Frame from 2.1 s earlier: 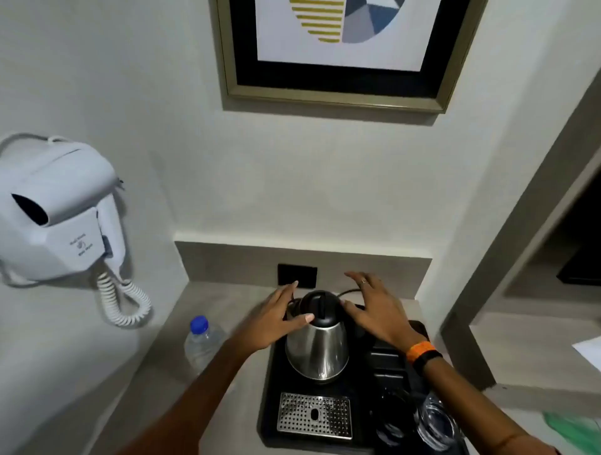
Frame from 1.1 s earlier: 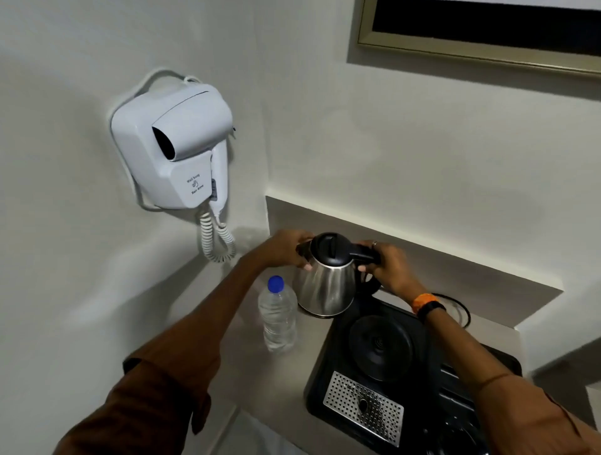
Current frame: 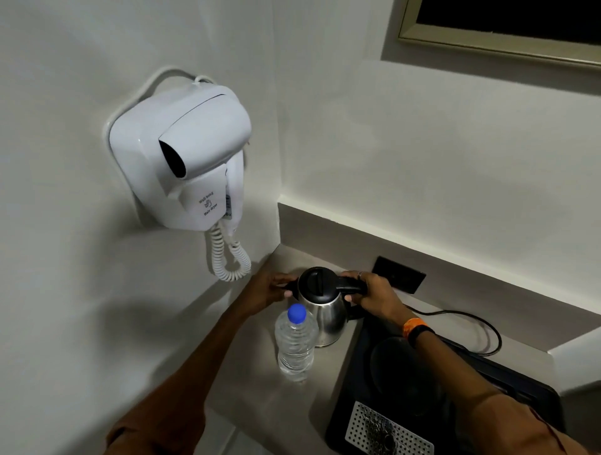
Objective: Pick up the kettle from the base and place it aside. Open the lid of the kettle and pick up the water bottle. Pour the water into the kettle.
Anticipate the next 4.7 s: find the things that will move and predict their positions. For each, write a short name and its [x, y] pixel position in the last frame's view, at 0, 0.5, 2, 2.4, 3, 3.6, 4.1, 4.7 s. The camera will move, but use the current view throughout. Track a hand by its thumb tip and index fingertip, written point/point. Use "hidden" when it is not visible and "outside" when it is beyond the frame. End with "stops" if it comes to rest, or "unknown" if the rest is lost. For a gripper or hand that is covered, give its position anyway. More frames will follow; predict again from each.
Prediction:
clear plastic water bottle: [296, 342] [297, 343] [303, 338] [299, 339] [291, 326] [263, 311] [257, 315] [255, 316]
blue bottle cap: [297, 313] [297, 312] [289, 309] [277, 327] [268, 306] [261, 287] stops
left hand: [286, 292]/[290, 278] [303, 320]/[305, 305] [325, 329]/[301, 308] [326, 353]/[288, 316] [306, 338]/[292, 307] [276, 334]/[269, 289] [270, 334]/[267, 291] [269, 330]/[266, 286]
right hand: [350, 299]/[339, 277] [318, 284]/[327, 267] [352, 269]/[339, 263] [351, 266]/[339, 260] [353, 266]/[342, 262] stops

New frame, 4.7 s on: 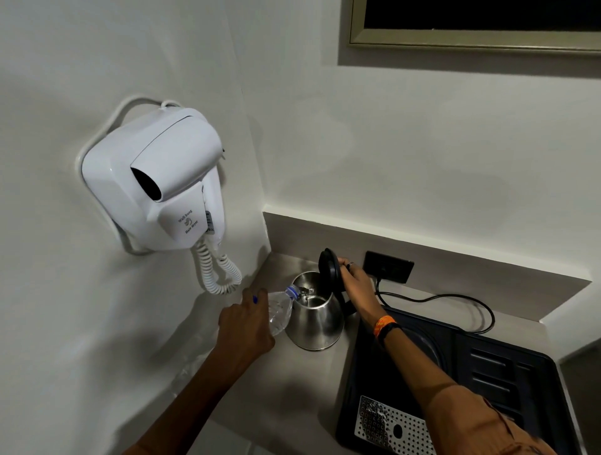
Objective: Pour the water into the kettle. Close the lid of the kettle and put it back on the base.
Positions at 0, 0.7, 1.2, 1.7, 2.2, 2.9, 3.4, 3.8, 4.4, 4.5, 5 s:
steel electric kettle with black lid: [315, 311] [314, 311] [314, 312] [314, 311] [309, 313] [309, 315] [309, 314] [309, 314] [310, 314] [313, 316] [374, 312]
clear plastic water bottle: [252, 326] [252, 330] [255, 332] [274, 327] [257, 335] [254, 353] [252, 354] [250, 355] [241, 353] stops
blue bottle cap: [254, 299] [255, 303] [254, 307] hidden hidden [233, 321] [231, 325] stops
left hand: [266, 338]/[258, 295] [269, 340]/[260, 296] [269, 343]/[259, 302] [288, 345]/[266, 305] [274, 345]/[240, 314] [240, 318]/[241, 309] [236, 318]/[247, 305] [227, 327]/[237, 317] [277, 317]/[274, 294] [302, 316]/[289, 286] [380, 341]/[347, 279]
right hand: [339, 265]/[328, 264] [339, 264]/[328, 264] [339, 264]/[327, 264] [338, 263]/[326, 264] [339, 266]/[326, 267] [339, 264]/[328, 269] [316, 274]/[318, 265] [311, 287]/[316, 275] [345, 302]/[334, 283] [348, 304]/[335, 285] [420, 315]/[419, 284]

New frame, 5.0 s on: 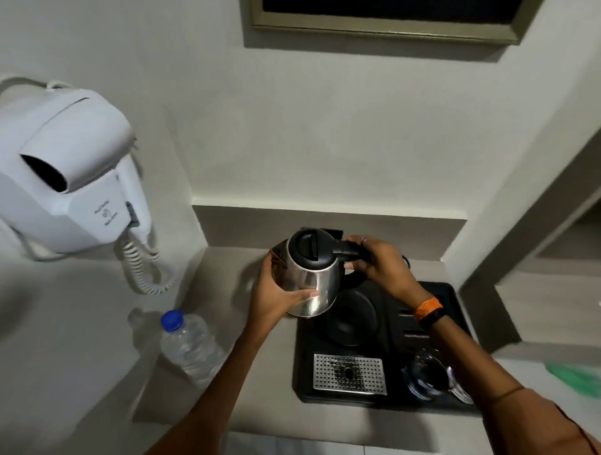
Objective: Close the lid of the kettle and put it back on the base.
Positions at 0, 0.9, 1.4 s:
steel electric kettle with black lid: [311, 274] [353, 301] [353, 301]
left hand: [319, 297]/[283, 252] [359, 321]/[326, 276] [361, 320]/[325, 275]
right hand: [348, 267]/[344, 241] [390, 297]/[384, 269] [411, 279]/[398, 272]

